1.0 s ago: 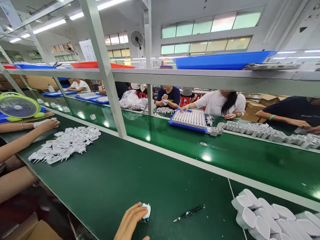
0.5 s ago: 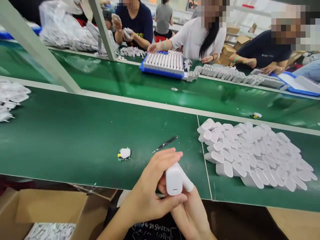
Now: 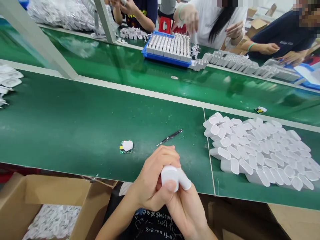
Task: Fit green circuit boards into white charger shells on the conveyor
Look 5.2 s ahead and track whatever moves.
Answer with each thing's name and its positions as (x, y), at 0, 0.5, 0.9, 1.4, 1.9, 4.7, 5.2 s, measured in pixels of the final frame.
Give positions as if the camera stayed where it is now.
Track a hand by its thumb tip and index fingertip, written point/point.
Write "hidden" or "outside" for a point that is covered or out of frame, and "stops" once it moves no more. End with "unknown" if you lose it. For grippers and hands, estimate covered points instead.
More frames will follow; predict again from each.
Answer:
white charger shell with circuit board: (170, 179) (159, 169) (150, 173) (155, 174) (165, 186) (137, 69) (137, 69)
left hand: (177, 185)/(184, 169) (164, 172)/(162, 152) (164, 172)/(157, 161) (160, 170)/(158, 162) (167, 183)/(170, 173) unknown
right hand: (177, 166)/(174, 158) (154, 186)/(166, 158) (183, 172)/(178, 165) (163, 180)/(161, 177) (176, 163)/(175, 163) unknown

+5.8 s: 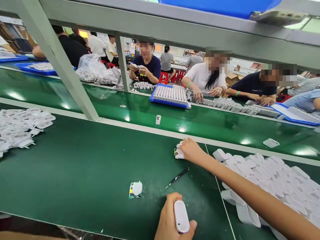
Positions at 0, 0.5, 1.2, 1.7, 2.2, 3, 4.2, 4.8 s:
white charger shell: (182, 216) (173, 214) outside outside outside outside outside outside
green circuit board: (178, 153) (180, 151) outside outside outside outside outside outside
left hand: (188, 223)/(180, 199) (180, 221)/(173, 198) outside/(184, 210) outside/(187, 221) outside/(186, 217) outside/(193, 220) (187, 232)/(179, 228) outside/(164, 225)
right hand: (177, 155)/(178, 150) (178, 157)/(179, 152) outside outside outside outside/(191, 212) outside/(197, 238) (182, 179)/(176, 181)

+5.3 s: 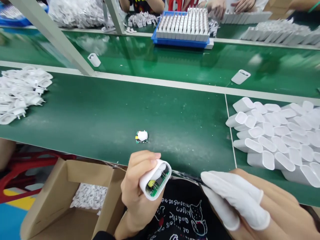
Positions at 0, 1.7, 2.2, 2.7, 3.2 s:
white charger shell: (155, 179) (167, 188) (166, 192) (163, 181) (175, 173)
green circuit board: (157, 181) (167, 189) (166, 194) (163, 182) (175, 174)
black tweezers: (193, 179) hidden hidden (208, 152) (196, 129)
left hand: (162, 165)/(157, 163) (178, 189)/(175, 177) (177, 191)/(173, 178) (177, 180)/(169, 168) (179, 175)/(176, 165)

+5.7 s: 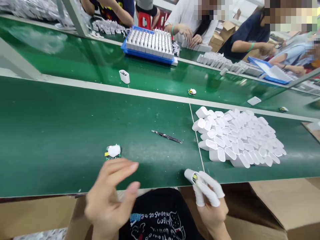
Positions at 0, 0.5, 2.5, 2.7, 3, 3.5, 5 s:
white charger shell: (193, 177) (160, 195) (130, 68) stops
white charger shell: hidden hidden hidden (122, 160) (122, 167) (148, 174) (153, 179)
green circuit board: (192, 92) (192, 92) (162, 83) (163, 102) (163, 107) (163, 174) (153, 181)
left hand: (148, 181)/(150, 169) (178, 201)/(173, 165) unknown
right hand: (198, 182)/(196, 178) (168, 165)/(159, 165) (159, 88)/(160, 85) (161, 101)/(164, 99) (159, 110)/(160, 108) (173, 207)/(168, 166) (147, 195)/(150, 151)

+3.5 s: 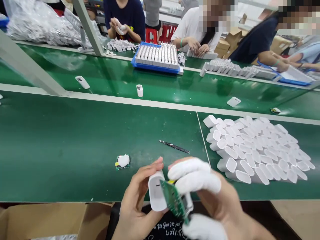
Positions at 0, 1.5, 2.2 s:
white charger shell: (158, 191) (162, 195) (159, 174)
green circuit board: (175, 199) (164, 202) hidden
left hand: (166, 199)/(156, 170) (165, 199)/(160, 182) (168, 185)/(179, 178)
right hand: (184, 232)/(179, 189) (157, 213)/(159, 168) unknown

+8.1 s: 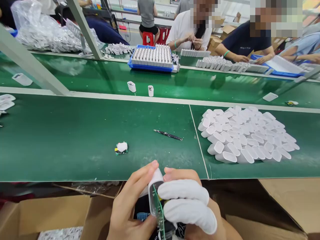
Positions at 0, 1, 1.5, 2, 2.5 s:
white charger shell: (155, 189) (156, 185) (158, 175) (161, 177) (161, 182)
green circuit board: (161, 213) (157, 190) (159, 176) (165, 180) (163, 183)
left hand: (153, 194)/(156, 171) (158, 189)/(155, 165) (158, 177)/(157, 159) (157, 180)/(163, 167) (157, 182)/(161, 168)
right hand: (174, 229)/(165, 220) (151, 217)/(159, 167) (165, 179)/(159, 164) (171, 172)/(165, 174) (170, 174)/(165, 177)

